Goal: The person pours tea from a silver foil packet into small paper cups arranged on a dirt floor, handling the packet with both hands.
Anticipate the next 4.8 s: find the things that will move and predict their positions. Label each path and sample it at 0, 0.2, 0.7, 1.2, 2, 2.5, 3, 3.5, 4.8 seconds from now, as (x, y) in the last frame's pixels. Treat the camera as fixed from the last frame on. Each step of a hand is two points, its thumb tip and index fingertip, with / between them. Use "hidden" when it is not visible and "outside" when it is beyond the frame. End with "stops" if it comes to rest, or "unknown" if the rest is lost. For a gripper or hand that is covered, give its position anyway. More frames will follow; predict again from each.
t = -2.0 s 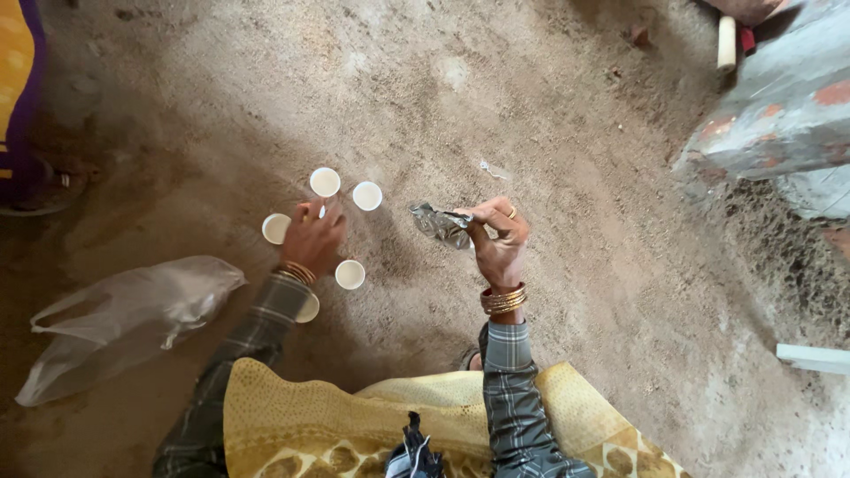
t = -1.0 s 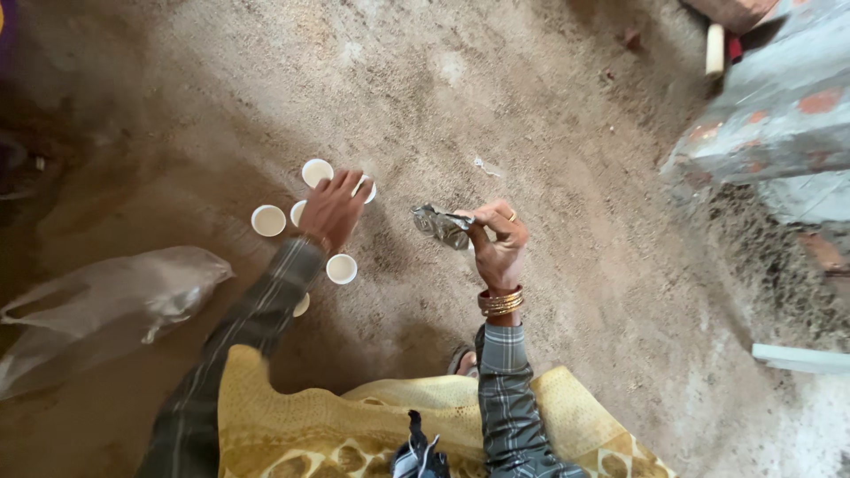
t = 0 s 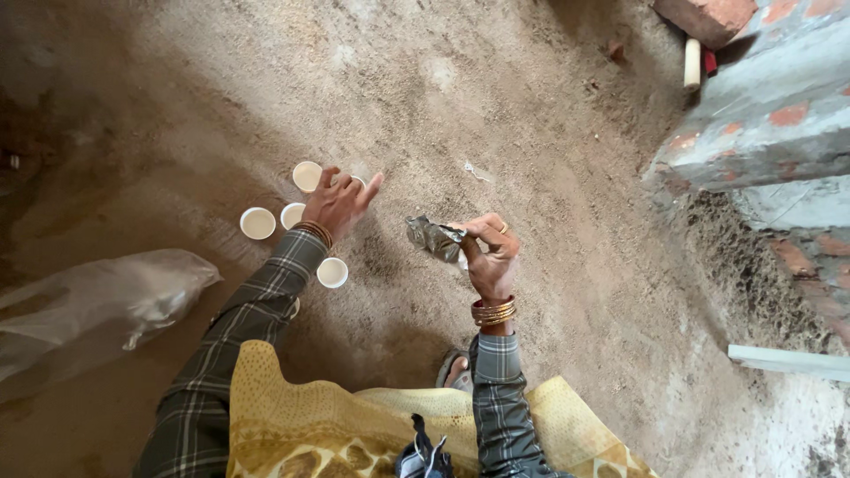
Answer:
silver foil packet: (436, 238) (438, 236) (435, 232) (413, 240) (398, 250) (397, 248) (395, 245) (393, 244) (384, 235)
small paper cup: (351, 189) (345, 191) (290, 258) (283, 277) stops
left hand: (348, 196)/(379, 173) (348, 200)/(381, 179) (300, 281)/(312, 247) (335, 291)/(330, 273) (409, 294)/(410, 279) (412, 298)/(410, 283) (411, 297)/(410, 283) (414, 298)/(411, 282) (403, 289)/(401, 273)
right hand: (458, 233)/(459, 230) (457, 233)/(459, 229) (455, 229)/(455, 223) (431, 231)/(430, 229) (409, 238)/(409, 241) (402, 229)/(404, 228) (398, 225)/(401, 226) (394, 223)/(399, 221) (387, 214)/(391, 214)

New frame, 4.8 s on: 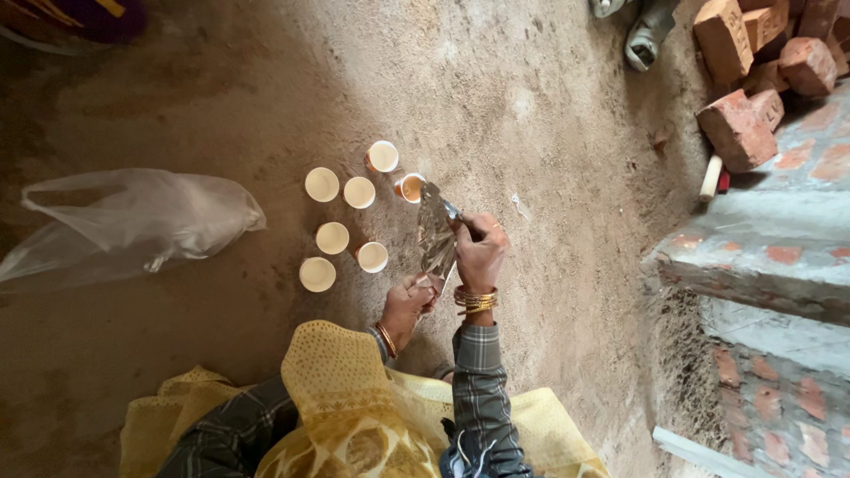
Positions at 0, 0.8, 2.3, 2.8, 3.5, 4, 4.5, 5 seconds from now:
silver foil packet: (437, 235) (427, 227) (432, 228) (429, 226) (412, 243) stops
left hand: (430, 290)/(427, 275) (431, 286)/(429, 271) (434, 288)/(433, 273) (430, 286)/(429, 270) (431, 294)/(433, 287) stops
right hand: (458, 218)/(460, 220) (442, 207)/(446, 205) (445, 206)/(451, 207) (448, 208)/(452, 210) (421, 224)/(421, 219) stops

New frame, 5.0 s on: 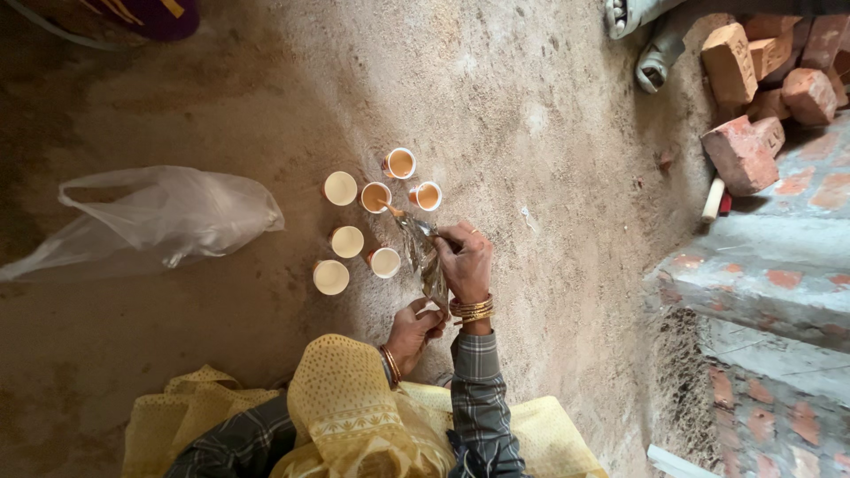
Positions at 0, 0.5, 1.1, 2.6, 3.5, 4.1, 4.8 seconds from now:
silver foil packet: (422, 256) (423, 256) (426, 255) (403, 252) (405, 252) (404, 251) (450, 250)
right hand: (434, 236)/(436, 234) (434, 237)/(437, 233) (438, 234)/(441, 232) (403, 231)/(410, 225) (403, 229)/(410, 224) (402, 228)/(408, 222) (472, 233)/(477, 232)

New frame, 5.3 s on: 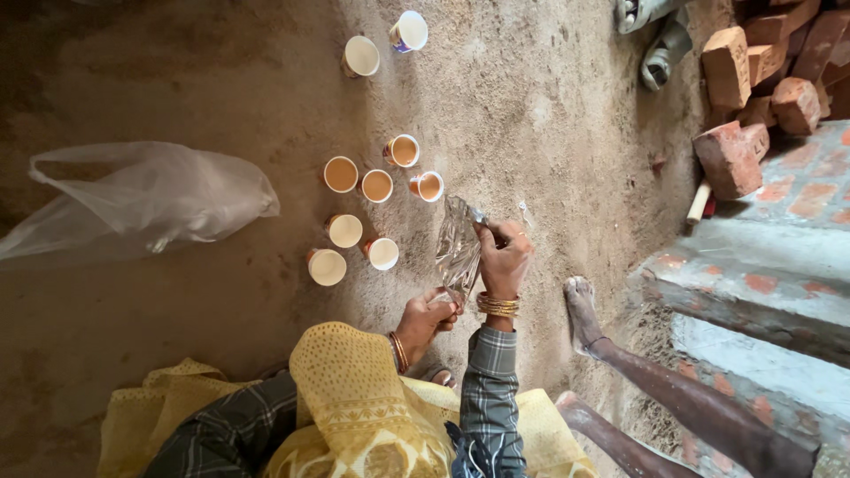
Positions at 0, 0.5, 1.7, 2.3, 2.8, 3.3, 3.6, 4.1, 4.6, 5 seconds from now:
silver foil packet: (458, 247) (455, 250) (512, 249) (511, 257) (510, 263) (504, 259) (503, 258) (481, 284) (458, 288) (451, 287)
small paper cup: (382, 252) (382, 252) (382, 252) (414, 237) (451, 227) (450, 232) (447, 225) stops
small paper cup: hidden hidden hidden hidden hidden (441, 234) (437, 234) (374, 249) stops
left hand: (453, 306)/(454, 293) (451, 309)/(445, 292) (433, 299)/(441, 268) (420, 248)/(442, 232) (454, 236)/(483, 221) (444, 247)/(473, 239) (444, 249)/(472, 241) (416, 295)/(433, 267) (424, 327)/(428, 296) (425, 332)/(430, 299)
right hand: (482, 227)/(485, 226) (475, 227)/(478, 227) (546, 257)/(543, 259) (543, 258)/(543, 260) (538, 266)/(537, 265) (531, 261)/(530, 263) (530, 259)/(530, 260) (507, 276)/(505, 281) (476, 277)/(479, 278) (469, 272)/(472, 274)

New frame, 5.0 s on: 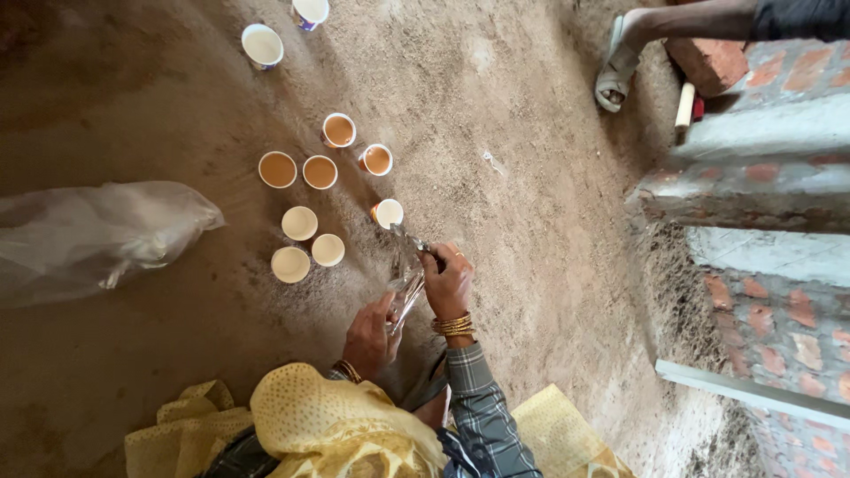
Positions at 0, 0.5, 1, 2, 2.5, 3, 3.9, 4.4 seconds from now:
silver foil packet: (409, 272) (407, 269) (403, 262) (404, 263) (406, 263) (405, 263) (404, 262) (401, 257)
right hand: (423, 252)/(427, 253) (424, 250)/(426, 247) (419, 238)/(426, 241) stops

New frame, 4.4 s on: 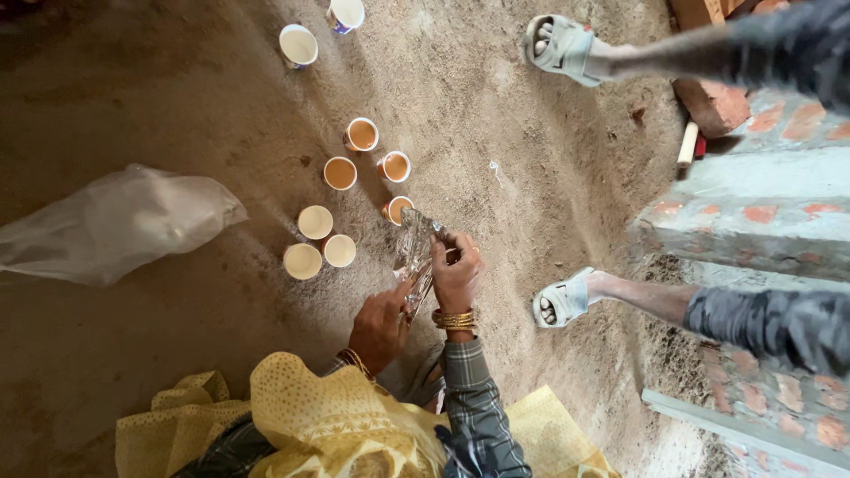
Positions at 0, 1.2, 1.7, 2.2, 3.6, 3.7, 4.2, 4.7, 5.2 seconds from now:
silver foil packet: (417, 255) (449, 230) (445, 220) (446, 221) (385, 287) (369, 292) (363, 314) (382, 300) (380, 282)
left hand: (406, 310)/(404, 281) (397, 287)/(391, 255) (385, 281)/(375, 246) (384, 280)/(375, 245) (329, 255)/(313, 206) (333, 256)/(314, 205) (353, 246)/(372, 217) (305, 239)/(310, 202) (319, 250)/(322, 211)
right hand: (436, 239)/(442, 242) (453, 211)/(459, 200) (447, 204)/(450, 188) (456, 210)/(457, 190) (389, 285)/(406, 279) (384, 290)/(396, 287) (384, 312)/(386, 316) (415, 294)/(410, 296) (393, 274)/(395, 264)

